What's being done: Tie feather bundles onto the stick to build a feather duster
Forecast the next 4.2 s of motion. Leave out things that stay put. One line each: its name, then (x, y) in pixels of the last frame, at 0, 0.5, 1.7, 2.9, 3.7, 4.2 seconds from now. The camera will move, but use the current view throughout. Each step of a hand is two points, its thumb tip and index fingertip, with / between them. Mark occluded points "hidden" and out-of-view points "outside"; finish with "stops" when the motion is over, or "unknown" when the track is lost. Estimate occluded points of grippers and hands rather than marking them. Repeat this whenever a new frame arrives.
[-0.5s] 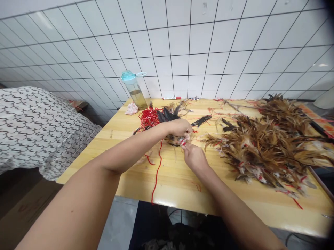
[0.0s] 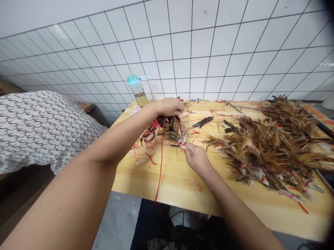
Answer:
feather duster on a stick: (181, 141) (195, 130) (225, 125) (213, 127) (210, 127) (203, 130)
red binding string: (162, 146) (179, 136) (143, 173) (159, 155) (158, 154) (177, 156)
left hand: (181, 116)/(178, 116) (171, 130)/(166, 132) (96, 199)/(93, 209) (214, 141)/(211, 150) (196, 123)/(195, 132) (202, 135)/(203, 139)
right hand: (183, 146)/(183, 153) (196, 138)/(194, 147) (221, 127)/(221, 131) (209, 129)/(212, 135) (208, 129)/(208, 138) (204, 135)/(203, 144)

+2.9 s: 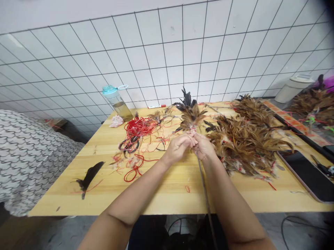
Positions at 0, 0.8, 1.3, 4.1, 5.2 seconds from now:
feather duster on a stick: (192, 128) (189, 129) (184, 132) (179, 133) (183, 134)
red binding string: (141, 164) (141, 163) (160, 161) (136, 161) (137, 162)
left hand: (192, 142)/(192, 150) (175, 126)/(176, 135) (183, 137)/(185, 141) (181, 134)/(182, 134) (177, 132)/(174, 136)
right hand: (188, 131)/(192, 136) (188, 131)/(190, 139) (185, 137)/(186, 145) (178, 138)/(182, 142) (181, 137)/(185, 142)

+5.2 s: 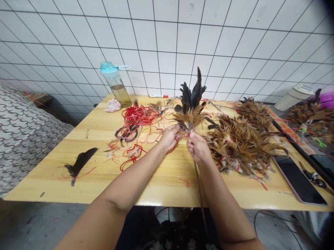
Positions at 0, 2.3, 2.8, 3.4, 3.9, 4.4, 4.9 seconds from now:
red binding string: (139, 153) (162, 153) stops
small brown feather bundle: hidden (231, 146) (222, 142) (190, 123) (186, 127) (186, 126) (188, 124)
left hand: (182, 126)/(177, 130) (222, 157)/(224, 159) (219, 160)/(216, 157) (187, 123)/(189, 121) (180, 134)/(184, 134) (176, 132)/(182, 133) (182, 133)/(183, 125)

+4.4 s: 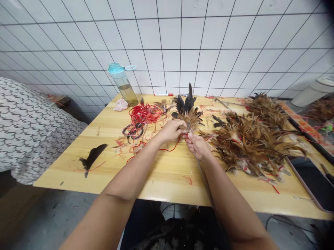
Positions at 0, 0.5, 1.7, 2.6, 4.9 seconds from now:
feather duster on a stick: (189, 130) (191, 130) (192, 128) (194, 128) (181, 155)
red binding string: (166, 150) (166, 150) (145, 147) (146, 148) (181, 139)
left hand: (180, 130)/(186, 131) (186, 131)/(187, 123) (192, 131)/(186, 135) (191, 138)/(193, 134) (176, 128)/(175, 130)
right hand: (185, 132)/(187, 138) (186, 132)/(189, 139) (187, 131)/(191, 137) (193, 128)/(194, 137) (188, 156)/(190, 159)

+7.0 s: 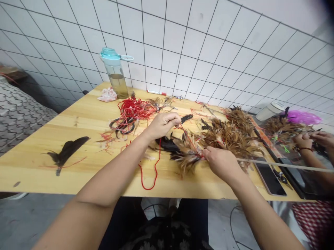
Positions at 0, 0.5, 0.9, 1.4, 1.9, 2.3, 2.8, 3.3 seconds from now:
feather duster on a stick: (195, 154) (223, 150) (222, 139) (221, 123) (190, 127) (196, 129) (188, 129) (189, 128)
red binding string: (159, 149) (158, 135) (167, 139) (178, 145) (157, 135) (161, 135) stops
left hand: (181, 119)/(177, 126) (176, 127)/(171, 129) unknown
right hand: (209, 156)/(206, 159) (227, 155)/(226, 168) unknown

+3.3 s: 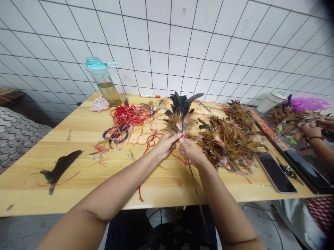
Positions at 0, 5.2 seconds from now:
feather duster on a stick: (182, 131) (173, 134)
red binding string: (153, 140) (168, 152)
left hand: (182, 134)/(179, 139) (168, 137)/(172, 139)
right hand: (176, 138)/(180, 144) (172, 139)/(170, 147)

